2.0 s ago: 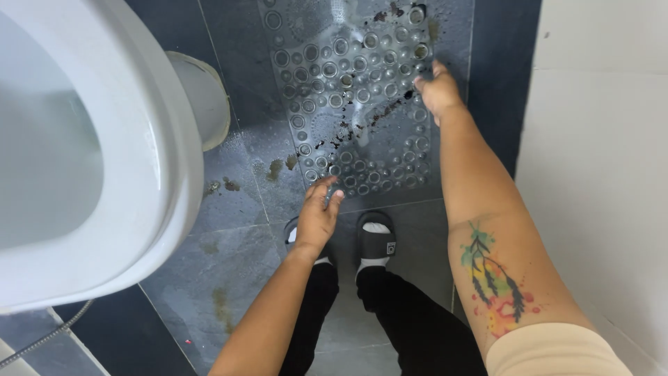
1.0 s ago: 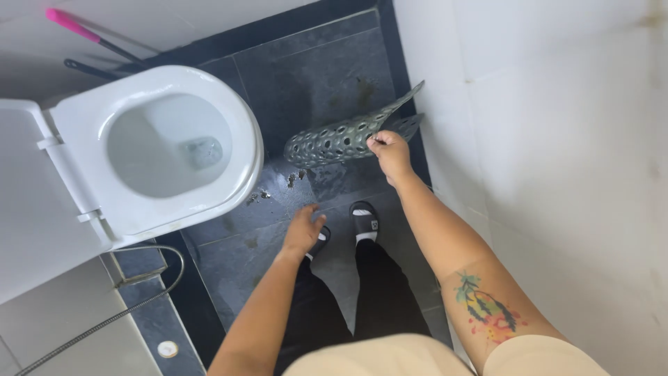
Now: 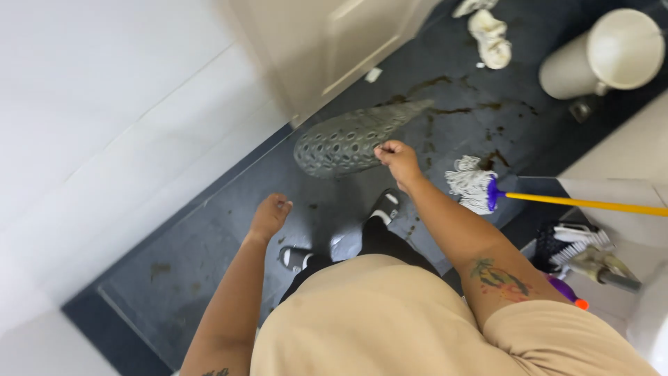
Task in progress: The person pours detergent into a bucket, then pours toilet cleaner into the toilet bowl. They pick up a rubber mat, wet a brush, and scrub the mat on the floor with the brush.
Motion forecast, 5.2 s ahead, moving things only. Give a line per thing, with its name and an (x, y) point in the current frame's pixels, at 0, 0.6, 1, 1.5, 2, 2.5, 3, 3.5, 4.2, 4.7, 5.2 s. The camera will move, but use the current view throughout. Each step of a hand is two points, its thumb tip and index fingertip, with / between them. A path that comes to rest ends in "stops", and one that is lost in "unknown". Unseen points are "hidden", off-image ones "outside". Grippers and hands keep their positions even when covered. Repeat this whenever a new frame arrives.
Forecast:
translucent gray rubber mat: (350, 141) (542, 86) (592, 50) (578, 50) (572, 62) (558, 71) (549, 50) (523, 79) stops
gray scrub brush with white bristles: (579, 247) (579, 247) (579, 247) (579, 247) (579, 247) (579, 247) (579, 247) (579, 247) (579, 247) (579, 247) (582, 233)
cream sandal with checkered charms: (491, 40) (491, 40) (491, 40) (491, 40) (491, 40) (484, 43) outside stops
left hand: (289, 202)/(283, 199) (465, 91)/(457, 87) (565, 29)/(553, 31) (601, 25)/(591, 25) (526, 31)/(521, 27) (489, 39)/(490, 39) (547, 1)/(542, 6) (552, 41)/(574, 24) (624, 42)/(621, 45) (613, 100)/(607, 101) (583, 133)/(582, 134)
right hand: (375, 150)/(376, 151) (616, 69)/(620, 73) (664, 49)/(665, 51) (651, 42)/(650, 42) (621, 62)/(621, 63) (604, 67)/(604, 67) (585, 63)/(583, 62) (575, 145)/(574, 145) (579, 127)/(578, 126) (547, 176)/(546, 175) (569, 235)/(576, 245)

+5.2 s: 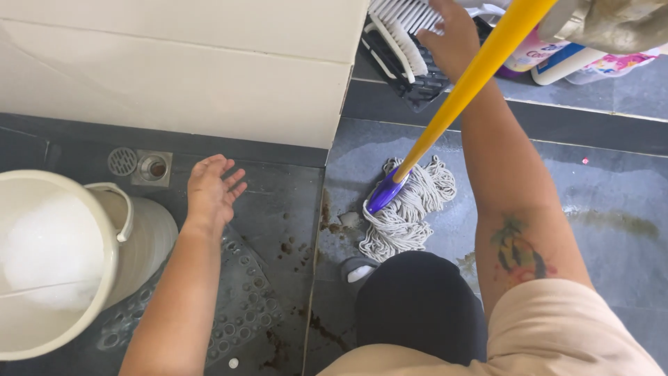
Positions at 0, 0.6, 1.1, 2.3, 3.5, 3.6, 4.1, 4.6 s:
gray scrub brush with white bristles: (413, 15) (416, 11) (527, 126) hidden (118, 222) (115, 224) (99, 233) (79, 245)
left hand: (221, 160)/(220, 156) (227, 173)/(226, 169) (250, 191)/(248, 184) (27, 305)/(21, 288) (81, 271)/(71, 259) (83, 273)/(73, 260) (81, 274)/(73, 259) (81, 270)/(46, 267)
right hand: (424, 31)/(435, 5) (420, 26)/outside (510, 145)/(556, 127) (56, 278)/(58, 260) (124, 205)/(127, 200) (123, 214)/(125, 207) (112, 236)/(121, 214) (123, 224)/(118, 220)

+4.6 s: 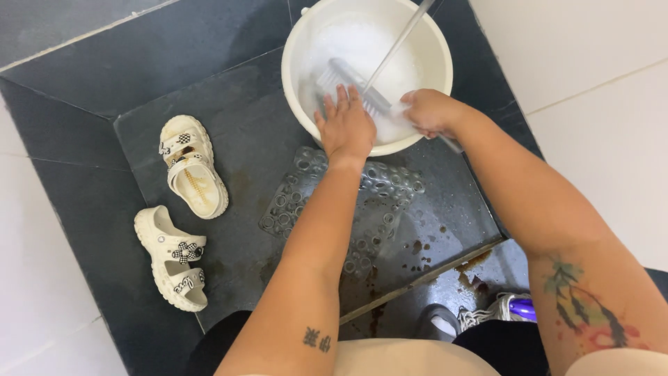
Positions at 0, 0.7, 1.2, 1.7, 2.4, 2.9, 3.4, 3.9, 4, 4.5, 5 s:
gray scrub brush with white bristles: (371, 96) (378, 115) (359, 107) (361, 112) (362, 163) (348, 186) (305, 222) (317, 207) (314, 205) (309, 181) (305, 190)
left hand: (364, 115)/(351, 85) (370, 132)/(372, 117) (353, 128)/(351, 104) (355, 135)/(352, 109) (371, 200)/(362, 185) (355, 251)/(360, 226) (337, 271)/(327, 240) (341, 262)/(330, 227) (339, 267)/(331, 230) (315, 280)/(305, 248) (317, 277)/(306, 245)
right hand: (403, 119)/(397, 110) outside unknown

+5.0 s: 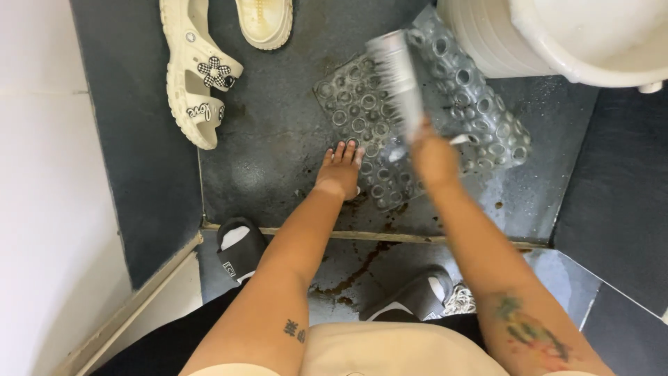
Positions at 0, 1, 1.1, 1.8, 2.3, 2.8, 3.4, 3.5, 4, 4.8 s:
gray scrub brush with white bristles: (401, 84) (391, 134) (396, 143) (428, 118) (431, 150) (412, 153) (379, 142) (423, 101) (383, 76) (450, 143)
left hand: (356, 188)/(360, 149) (353, 191)/(358, 149) (354, 189)/(359, 148) (354, 191)/(359, 149) (356, 185)/(358, 153) (348, 181)/(354, 155) (341, 177)/(350, 153) (337, 178)/(350, 153) (341, 178)/(347, 150) (347, 181)/(352, 152)
right hand: (417, 136)/(424, 122) (412, 179)/(427, 182) (425, 178)/(436, 184) (431, 165)/(436, 169) (431, 196)/(437, 203) (416, 200)/(420, 205) (409, 185)/(415, 181) (437, 148)/(447, 157) (402, 128)/(404, 128) (455, 190)/(462, 199)

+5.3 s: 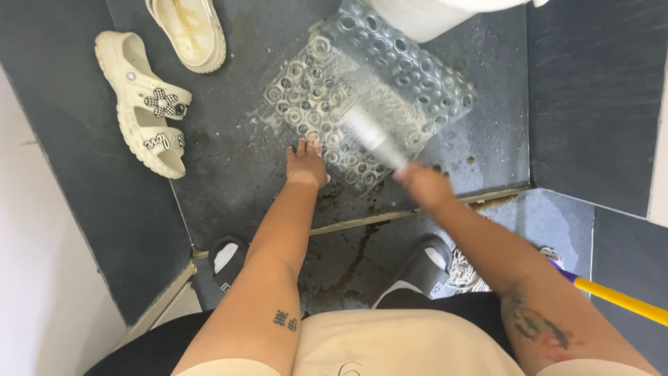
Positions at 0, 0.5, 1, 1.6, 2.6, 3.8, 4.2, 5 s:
translucent gray rubber mat: (367, 96) (367, 96) (367, 96) (336, 107) stops
gray scrub brush with white bristles: (373, 136) (355, 129) (388, 96) (360, 96) (362, 84) (411, 105) (378, 65) (415, 86)
left hand: (326, 175)/(316, 143) (322, 176)/(314, 145) (316, 167)/(321, 139) (310, 151)/(315, 144) (269, 127)/(258, 123) (331, 176)/(306, 130) (324, 172)/(304, 129) (321, 173)/(304, 132)
right hand: (404, 167)/(413, 168) (398, 157)/(406, 152) (415, 135)/(431, 135) (382, 134)/(394, 136) (384, 122)/(397, 125) (435, 138)/(447, 139) (409, 98)/(421, 96) (445, 121)/(462, 121)

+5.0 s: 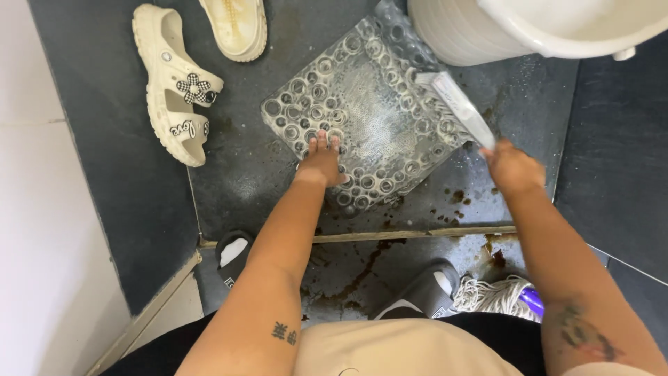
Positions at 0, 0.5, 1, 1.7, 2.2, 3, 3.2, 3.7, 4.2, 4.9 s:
translucent gray rubber mat: (367, 110) (367, 110) (367, 110) (367, 110) (342, 133) (357, 101) (390, 96) (355, 99) (360, 102) (358, 105)
gray scrub brush with white bristles: (457, 108) (382, 121) (366, 164) (406, 144) (449, 126) (497, 114) (500, 107) (312, 165) (350, 169) (376, 77)
left hand: (345, 181)/(333, 136) (344, 177)/(333, 135) (338, 177)/(332, 137) (340, 174)/(333, 137) (318, 172)/(315, 160) (384, 77)/(381, 84) (389, 99)/(403, 82) (311, 143)/(307, 146) (318, 158)/(307, 155) (319, 160)/(302, 157)
right hand: (482, 149)/(499, 151) (410, 161)/(421, 156) (397, 201)/(409, 203) (423, 195)/(435, 194) (485, 165)/(505, 167) (510, 176)/(532, 181) (531, 164)/(560, 171) (361, 200)/(373, 199) (391, 203)/(396, 198) (393, 133)/(401, 136)

